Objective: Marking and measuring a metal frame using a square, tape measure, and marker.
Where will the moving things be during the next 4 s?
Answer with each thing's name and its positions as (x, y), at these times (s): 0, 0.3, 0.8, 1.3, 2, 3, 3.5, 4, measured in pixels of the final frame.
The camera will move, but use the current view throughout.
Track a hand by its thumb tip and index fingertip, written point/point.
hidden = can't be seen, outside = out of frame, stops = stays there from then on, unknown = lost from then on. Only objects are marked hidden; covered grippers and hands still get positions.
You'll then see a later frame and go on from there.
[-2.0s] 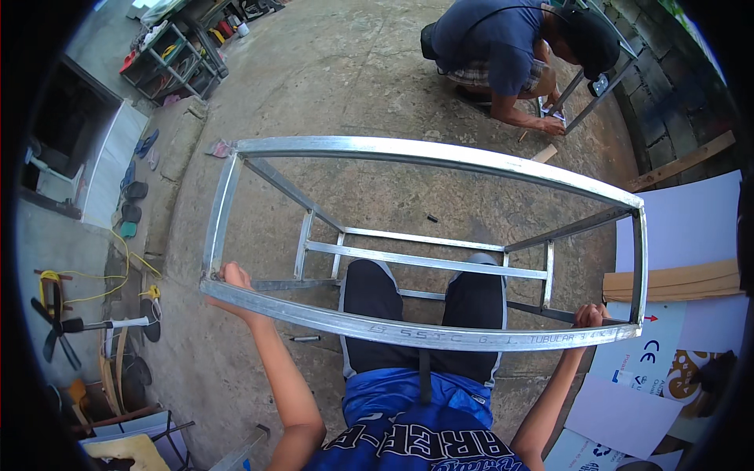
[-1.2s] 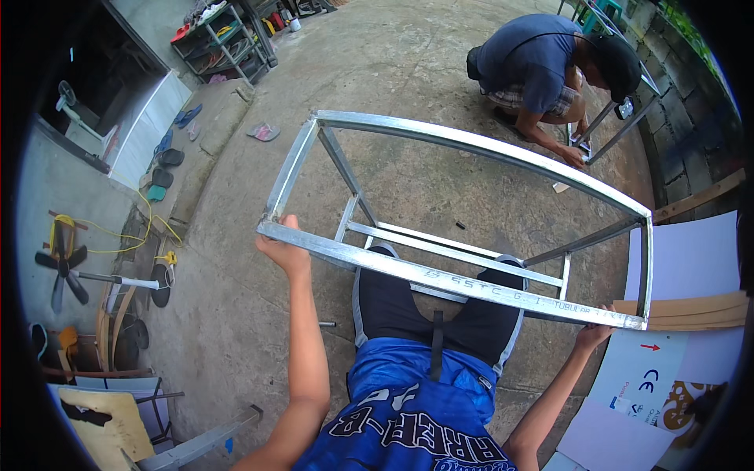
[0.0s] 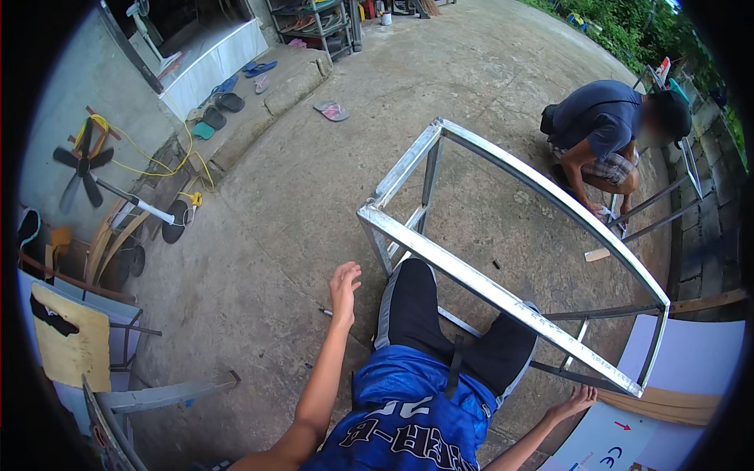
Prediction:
left hand: (349, 270)/(351, 263) (356, 312)/(362, 323) (369, 361)/(364, 353) (349, 352)/(346, 340) (336, 331)/(333, 311) (336, 333)/(324, 314) (336, 333)/(324, 312) (338, 327)/(331, 306)
right hand: (587, 388)/(590, 385) (534, 398)/(541, 396) (479, 420)/(467, 431) (461, 419)/(454, 427) (461, 420)/(458, 426) (455, 379)/(470, 356) (412, 396)/(420, 364) (422, 399)/(432, 367)

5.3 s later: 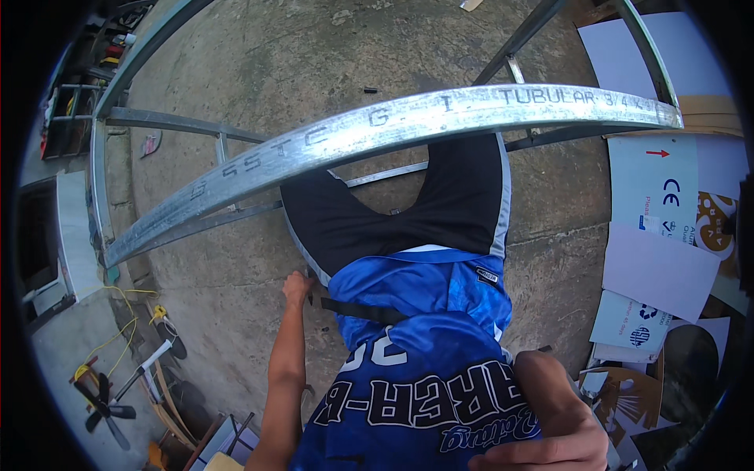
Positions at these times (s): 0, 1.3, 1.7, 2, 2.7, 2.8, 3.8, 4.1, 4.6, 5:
silver marker with black tip: (309, 286) (308, 292) (286, 283) (289, 250) (303, 245) (315, 276) (309, 368) (321, 377) hidden hidden
left hand: (315, 279)/(300, 277) (307, 287)/(301, 290) (288, 282)/(285, 282) (294, 251)/(290, 252) (313, 254)/(298, 263) (322, 288)/(304, 291) (332, 372)/(333, 365) (345, 388)/(345, 383) (369, 382)/(371, 374) (358, 326)/(360, 321)
right hand: outside (488, 252)/(505, 254) (500, 229)/(511, 228) (481, 206)/(486, 197) (484, 222)/(485, 221) (486, 238)/(486, 239) (531, 336)/(527, 344) (538, 306)/(535, 291) (439, 324)/(424, 314) (417, 298)/(411, 293)

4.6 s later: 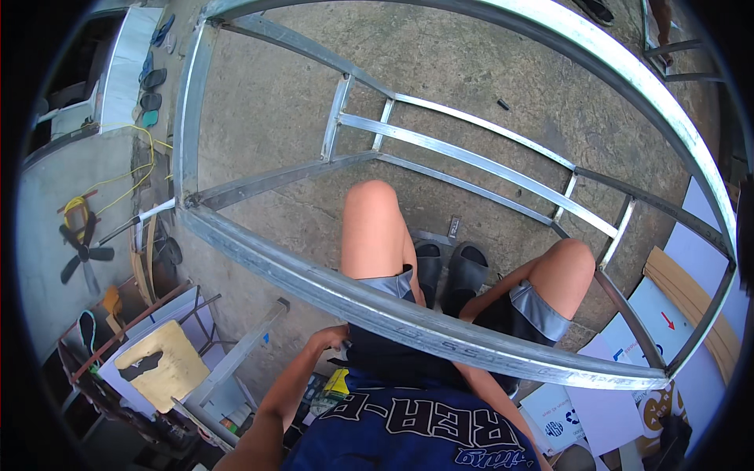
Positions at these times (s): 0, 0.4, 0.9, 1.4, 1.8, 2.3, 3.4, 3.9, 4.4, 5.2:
silver marker with black tip: hidden hidden hidden hidden (330, 328) (402, 233) (417, 223) (409, 258) (345, 274) (130, 216)
left hand: (351, 342)/(356, 335) (369, 294)/(372, 288) (384, 326)/(381, 320) (408, 348)/(406, 345) (334, 330)/(327, 328) (481, 249)/(419, 213) (466, 247)/(437, 228) (453, 274)/(429, 257) (402, 287)/(406, 195) (154, 211)/(141, 209)
right hand: (435, 335)/(429, 321) (427, 296)/(425, 288) (445, 296)/(446, 291) (459, 297)/(462, 289) (448, 294)/(447, 287) (438, 296)/(439, 288) (537, 265)/(539, 261) (517, 277)/(520, 273) (537, 307)/(543, 296) (483, 224)/(491, 212)

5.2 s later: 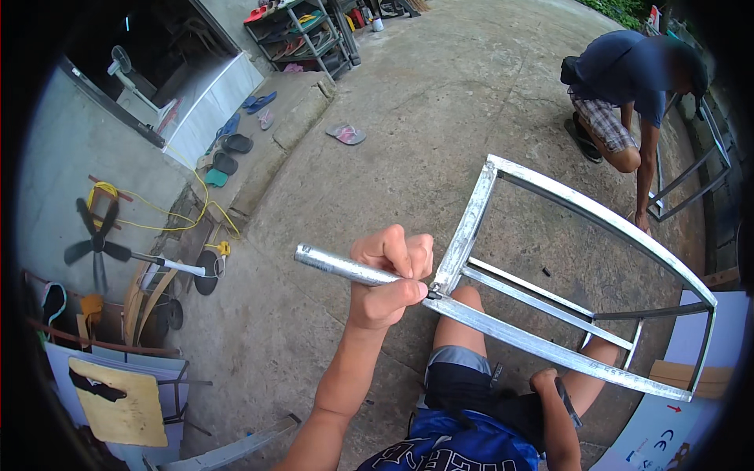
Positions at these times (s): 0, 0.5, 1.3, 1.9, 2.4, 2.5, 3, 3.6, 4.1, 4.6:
silver marker with black tip: (363, 273) (402, 254) (396, 254) (384, 244) (387, 261) (381, 250) (418, 242) (357, 202) (301, 176) (407, 205)
left hand: (422, 284)/(397, 275) (436, 289)/(415, 273) (439, 293)/(420, 278) (434, 288)/(414, 274) (427, 285)/(409, 269) (428, 285)/(408, 269) (451, 217)/(428, 235) (358, 172)/(369, 180) (304, 153)/(319, 157) (422, 177)/(415, 210)
right hand: (531, 363)/(536, 354) (498, 394)/(502, 387) (546, 383)/(555, 371) (584, 406)/(593, 395) (568, 418)/(574, 408) (567, 422)/(573, 412) (561, 398)/(562, 394) (486, 392)/(485, 387) (529, 436)/(544, 435) (523, 419)/(538, 429)

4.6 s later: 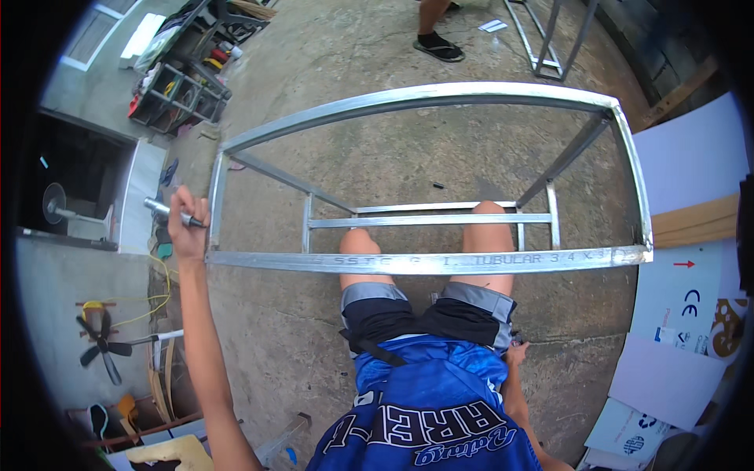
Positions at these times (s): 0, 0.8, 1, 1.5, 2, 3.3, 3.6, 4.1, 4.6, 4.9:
silver marker with black tip: (174, 213) (147, 244) (175, 320) (241, 355) (269, 343) (278, 366) (291, 357) (317, 349) (326, 344) (316, 342)
black and red tape measure: (516, 340) (517, 380) (429, 381) (302, 311) (323, 360) (385, 362) (397, 357) (400, 348) stops
left hand: (171, 195)/(185, 212) (134, 253)/(166, 223) (173, 322)/(200, 285) (262, 358)/(254, 306) (312, 342)/(289, 325) (316, 360)/(288, 353) (328, 351)/(302, 342) (344, 341)/(324, 336) (348, 340)/(330, 335) (343, 334)/(324, 330)
right hand: (505, 338)/(530, 343) (495, 365)/(470, 299) (460, 430)/(409, 316) (295, 345)/(315, 256) (340, 403)/(331, 316) (389, 382)/(387, 350) (397, 375)/(400, 346) (402, 358)/(401, 336) (402, 355)/(402, 336) (404, 365)/(401, 340)

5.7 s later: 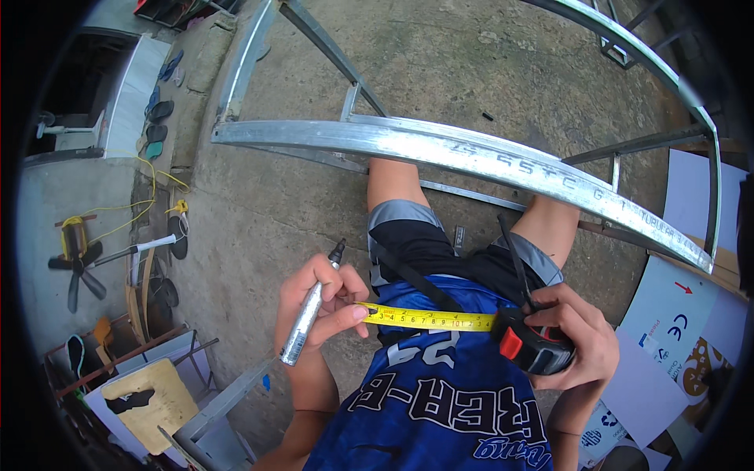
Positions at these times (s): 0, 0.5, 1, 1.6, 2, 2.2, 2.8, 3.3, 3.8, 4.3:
silver marker with black tip: (311, 306) (205, 279) (201, 204) (201, 207) (143, 187) (143, 151) (190, 111) (172, 110) (183, 134) (183, 119)
black and red tape measure: (533, 343) (484, 323) (368, 186) (382, 168) (478, 202) (480, 206) (482, 212) (479, 211) (461, 207) (487, 215)
left hand: (363, 308)/(326, 295) (239, 230)/(208, 244) (213, 151)/(198, 176) (216, 161)/(201, 182) (126, 202)/(152, 149) (129, 143)/(156, 102) (224, 93)/(211, 79) (215, 103)/(194, 116) (231, 119)/(206, 134) (237, 115)/(207, 129)
right hand: (525, 359)/(534, 317) (490, 366)/(527, 264) (405, 233)/(444, 125) (442, 248)/(530, 148) (440, 255)/(525, 161) (440, 259)/(521, 164) (448, 264)/(522, 169) (446, 255)/(523, 164) (416, 253)/(506, 156) (456, 279)/(541, 149)

